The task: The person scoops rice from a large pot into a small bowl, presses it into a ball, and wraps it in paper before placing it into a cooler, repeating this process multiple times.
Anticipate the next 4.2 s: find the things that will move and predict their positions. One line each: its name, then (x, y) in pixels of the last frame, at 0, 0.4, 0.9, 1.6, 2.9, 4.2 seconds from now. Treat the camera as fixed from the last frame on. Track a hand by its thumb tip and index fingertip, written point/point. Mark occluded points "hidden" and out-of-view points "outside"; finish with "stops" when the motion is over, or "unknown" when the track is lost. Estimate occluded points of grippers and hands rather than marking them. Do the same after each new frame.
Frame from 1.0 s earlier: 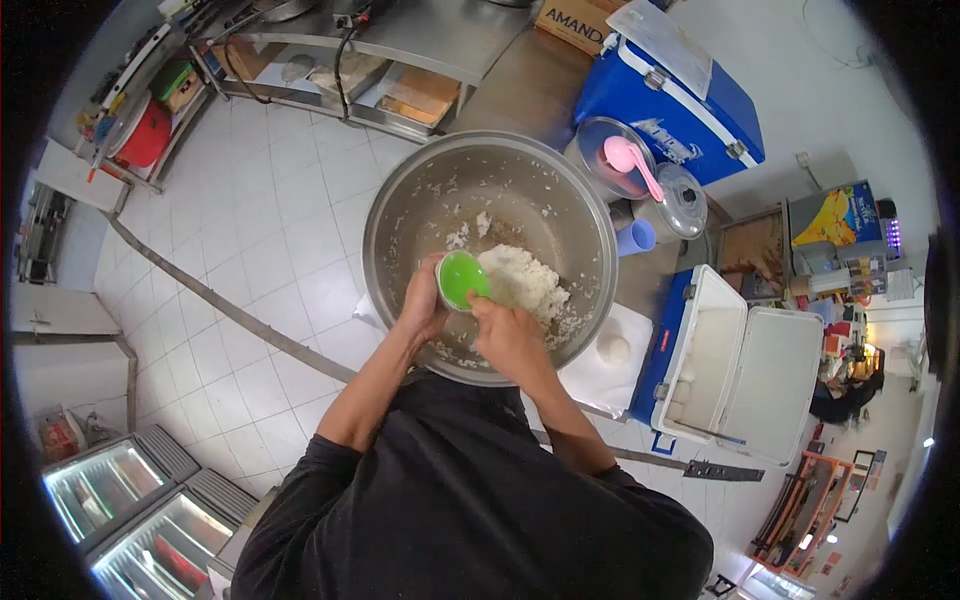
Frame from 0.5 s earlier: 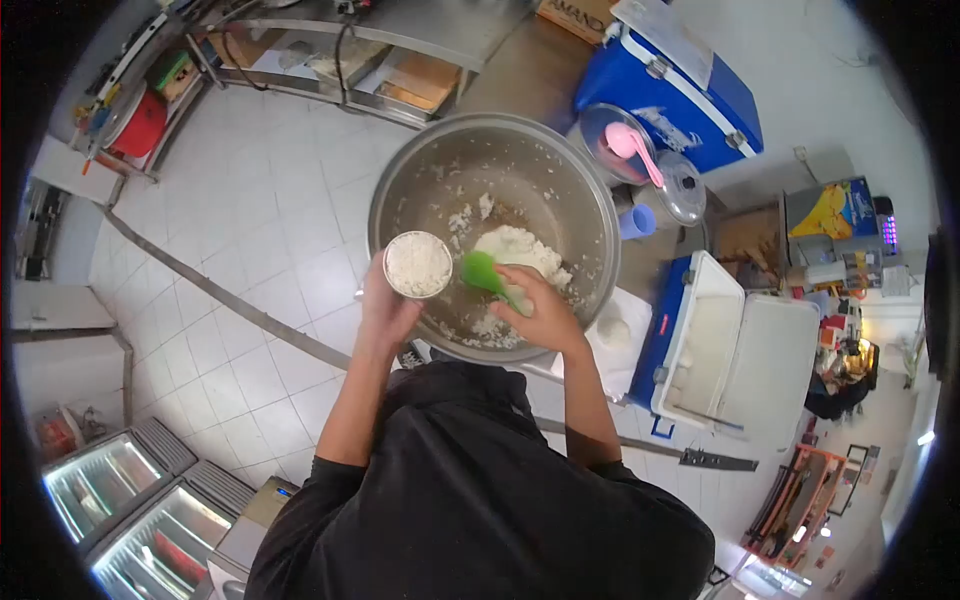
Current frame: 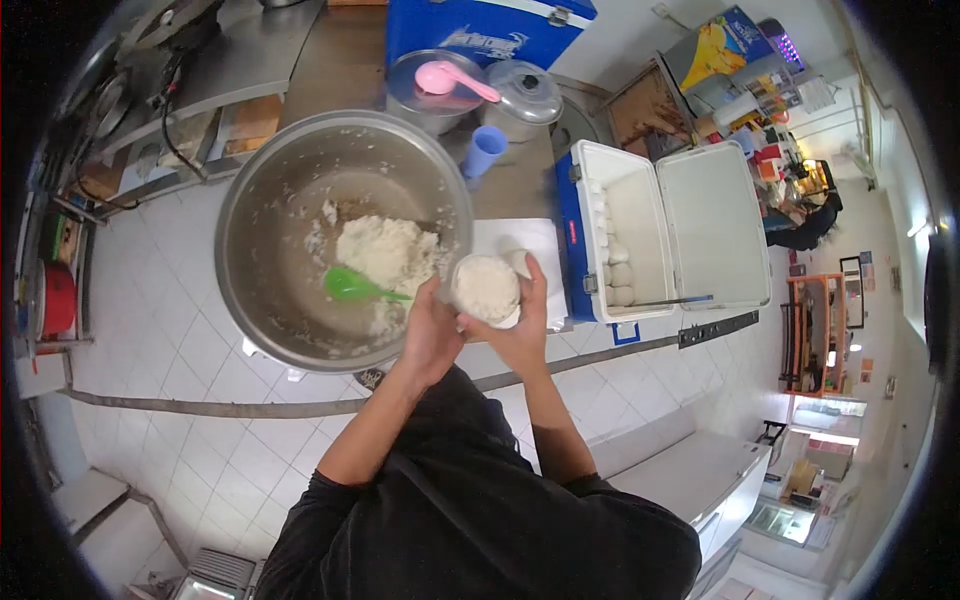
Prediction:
small bowl of rice: (486, 288) (537, 188) stops
left hand: (436, 280)/(465, 276) (512, 329)/(501, 307) (506, 338)/(494, 312) (495, 232)/(489, 226) (510, 302)/(503, 293) (531, 279)/(533, 259)
right hand: (463, 320)/(528, 256) (526, 197)/(570, 182) (463, 203)/(466, 178) (541, 266)/(512, 244) (547, 303)/(547, 296) (538, 241)/(537, 235)

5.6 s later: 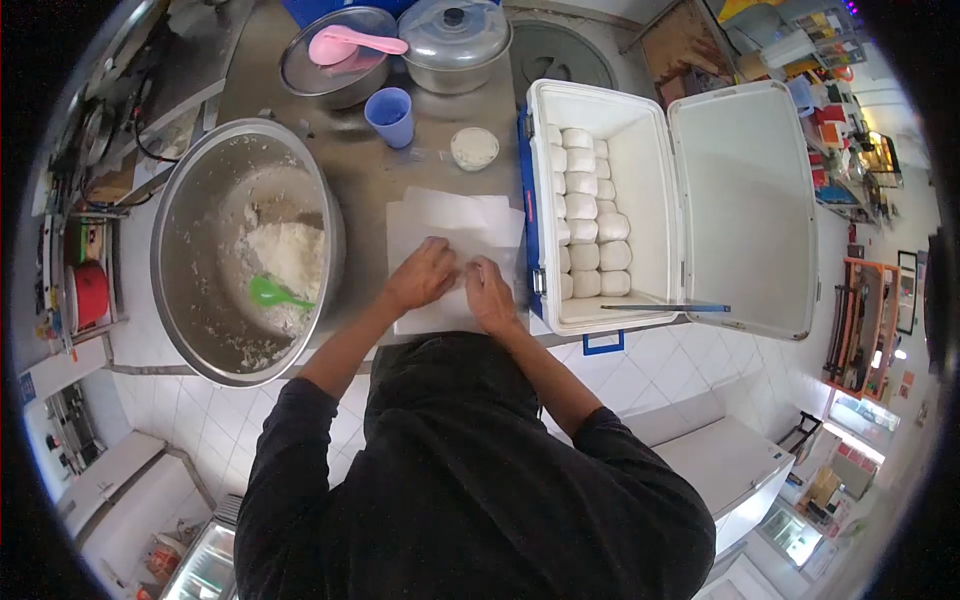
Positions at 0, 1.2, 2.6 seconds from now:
white rice ball: (463, 267) (458, 244) (462, 255)
left hand: (452, 275)/(455, 254) (433, 254)/(430, 222) (438, 270)/(441, 259)
right hand: (469, 277)/(475, 261) (489, 242)/(486, 224) (478, 282)/(488, 250)

